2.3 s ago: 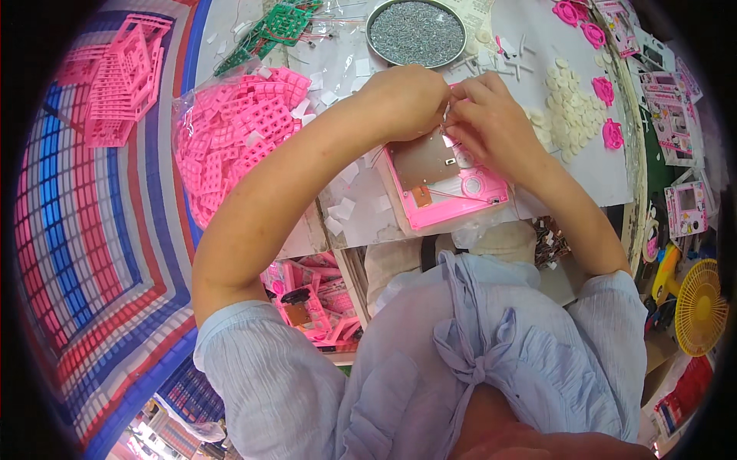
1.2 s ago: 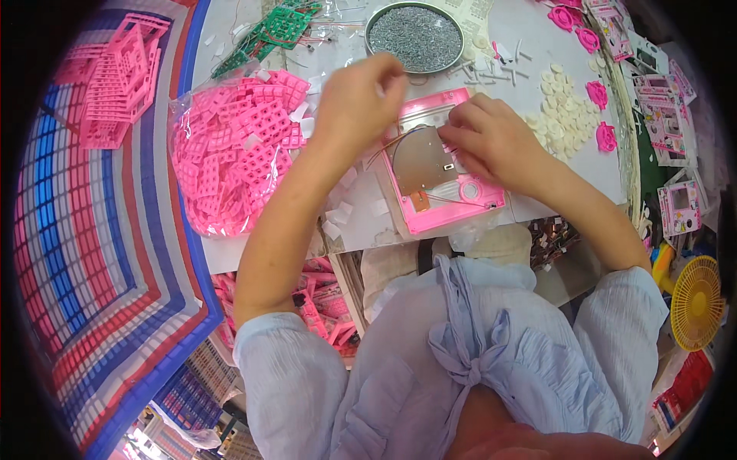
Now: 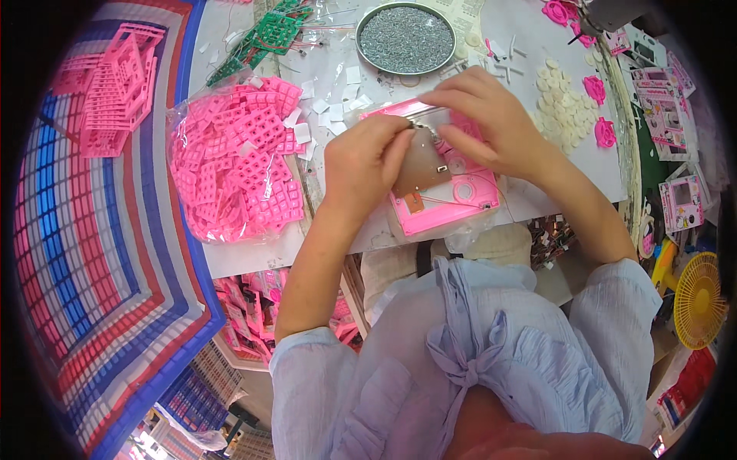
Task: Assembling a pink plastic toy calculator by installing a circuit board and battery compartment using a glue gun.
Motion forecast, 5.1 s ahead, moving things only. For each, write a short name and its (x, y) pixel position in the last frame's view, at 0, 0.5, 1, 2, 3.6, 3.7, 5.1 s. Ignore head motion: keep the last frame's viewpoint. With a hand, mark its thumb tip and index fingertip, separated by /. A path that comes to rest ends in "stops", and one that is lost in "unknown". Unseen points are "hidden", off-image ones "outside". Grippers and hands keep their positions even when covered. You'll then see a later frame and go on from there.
left hand: (411, 134)/(407, 126) (408, 146)/(405, 138) (410, 140)/(407, 131) (389, 132)/(387, 130) (406, 156)/(407, 147) (406, 157)/(408, 148) (411, 76)/(400, 75)
right hand: (442, 133)/(429, 112) (455, 149)/(438, 134) (433, 134)/(423, 117) outside (448, 168)/(429, 135) (448, 168)/(429, 136) (621, 136)/(628, 68)

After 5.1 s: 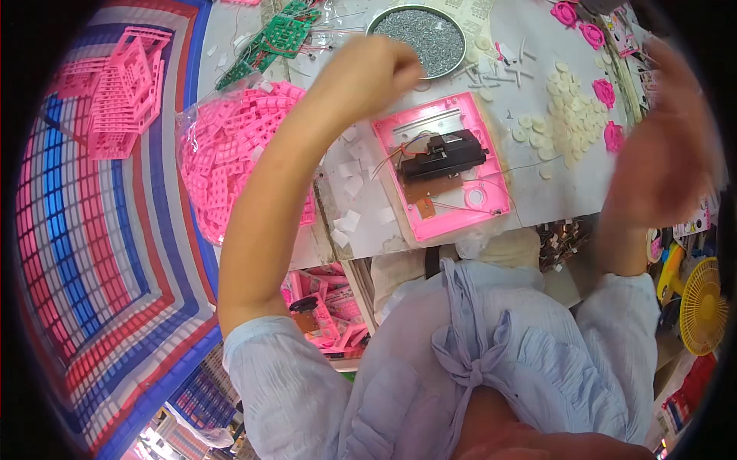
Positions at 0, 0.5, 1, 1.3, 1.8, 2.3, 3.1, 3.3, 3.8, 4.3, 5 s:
black battery compartment: (442, 156) (442, 156) (442, 156) (442, 156) (432, 162) (429, 165) (436, 164) (436, 163) (435, 164) (436, 164) (450, 155)
gray electric screwdriver: (603, 6) (558, 22) (655, 161) (649, 165) (582, 132) (564, 156) (576, 106) (580, 119) (581, 145) (582, 128) outside
left hand: (420, 80)/(410, 80) (428, 47)/(409, 49) (448, 175)/(447, 167) (449, 180)/(440, 171) (433, 183)/(418, 150) (435, 183)/(418, 157) (436, 186)/(422, 159) (437, 186)/(422, 159) (436, 183)/(423, 162) (445, 185)/(426, 164) (433, 185)/(422, 153)
right hand: (630, 148)/(639, 80) outside (595, 205)/(560, 112) (546, 197)/(511, 115) (462, 160)/(449, 115) (426, 170)/(426, 143) (439, 155)/(437, 107) (433, 160)/(432, 123) (434, 178)/(436, 156) (443, 176)/(442, 149) (484, 162)/(477, 90)

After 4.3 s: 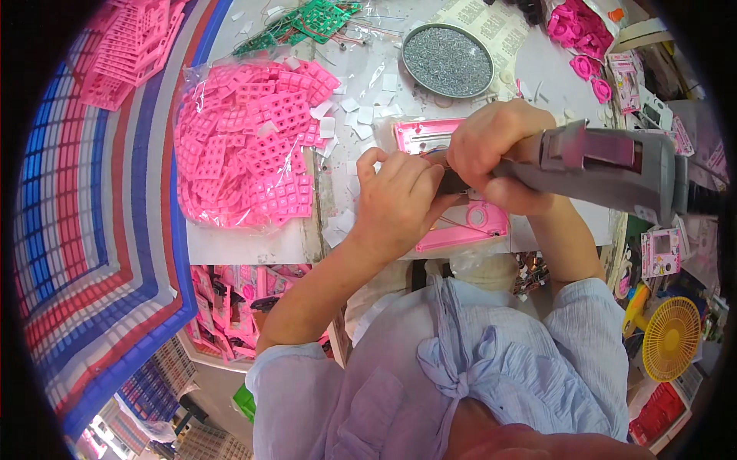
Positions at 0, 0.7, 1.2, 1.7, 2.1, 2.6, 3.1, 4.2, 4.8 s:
black battery compartment: (449, 178) (463, 171) (455, 137) (454, 139) (449, 168) (449, 168) (450, 168) (446, 134) (480, 125)
gray electric screwdriver: (593, 170) (594, 35) (594, 35) (594, 35) (594, 35) (594, 35) (594, 35) (594, 35) (628, 89)
left hand: (451, 200)/(441, 176) (439, 198)/(438, 166) (427, 192)/(397, 145) (431, 190)/(423, 142) (432, 186)/(419, 160) (433, 193)/(421, 164) (434, 195)/(420, 166) (430, 182)/(427, 144) (437, 62)/(427, 61)
right hand: (482, 187)/(482, 163) (493, 186)/(505, 119) (475, 133)/(470, 126) (475, 158)/(464, 116) (474, 190)/(472, 154) (474, 188)/(473, 152) (474, 186)/(471, 149) (471, 155)/(462, 129) outside

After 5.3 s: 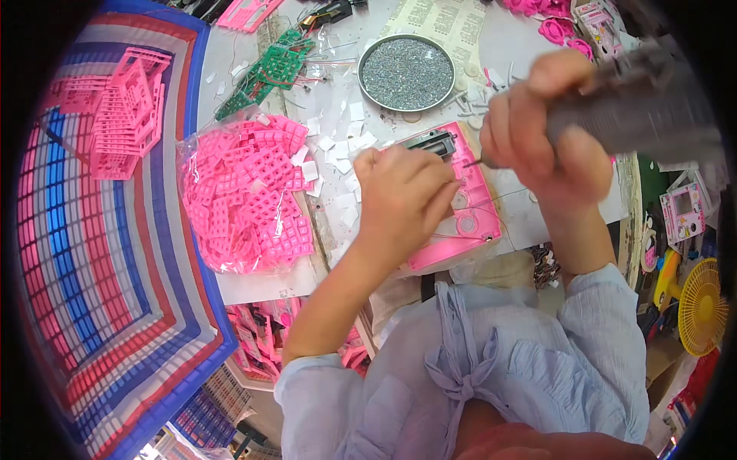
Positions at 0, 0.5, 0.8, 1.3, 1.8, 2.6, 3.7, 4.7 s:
pink panel with circuit board: (458, 209) (458, 209) (458, 209) (453, 202) (311, 367) hidden hidden hidden
black battery compartment: (428, 146) (428, 146) (430, 145) (434, 149) (291, 342) hidden hidden hidden
gray electric screwdriver: (622, 109) (619, 141) (546, 50) (460, 27) outside stops
left hand: (447, 182)/(447, 173) (447, 184)/(440, 168) (432, 165)/(422, 147) (432, 166)/(422, 139) (295, 358)/(280, 332) (447, 239)/(436, 219) (173, 136)/(154, 133) (333, 270)/(361, 258)
right hand: (589, 144)/(525, 61) (520, 174)/(488, 110) (460, 91)/(446, 66) (412, 110)/(396, 79) (538, 33)/(537, 13) (474, 187)/(478, 177) (549, 174)/(549, 164) (481, 217)/(443, 189)

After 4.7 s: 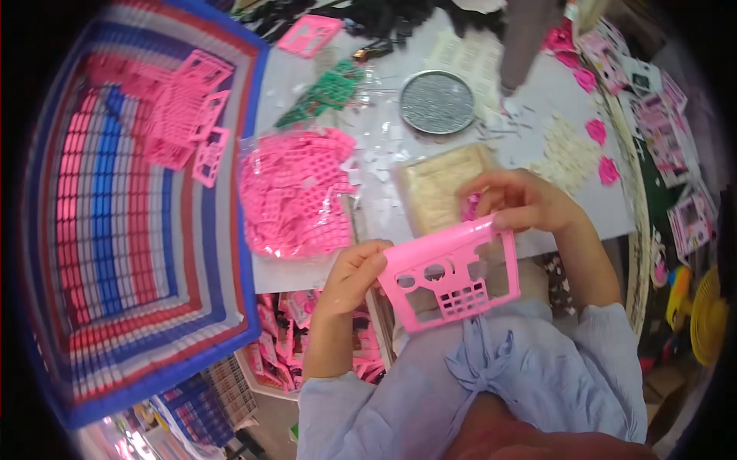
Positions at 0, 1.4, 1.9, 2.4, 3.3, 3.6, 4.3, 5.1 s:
pink panel with keypad holes: (449, 276) (476, 220) (435, 177) (445, 181) (434, 179) (429, 180) (457, 212) (457, 200)
printed cartoon faceplate: hidden (507, 227) (430, 196) (433, 201) (434, 195) (429, 195) hidden hidden
left hand: (369, 249)/(393, 248) (395, 180)/(447, 169) (398, 199)/(377, 179) (440, 222)/(374, 175) (352, 175)/(376, 164) (373, 197)/(398, 199) (421, 262)/(439, 242) (460, 260)/(465, 230)
right hand: (493, 212)/(463, 190) (506, 183)/(468, 169) (463, 206)/(453, 163) (465, 233)/(456, 179) (483, 227)/(466, 201) (476, 238)/(460, 205) (499, 208)/(477, 171) (551, 151)/(552, 143)

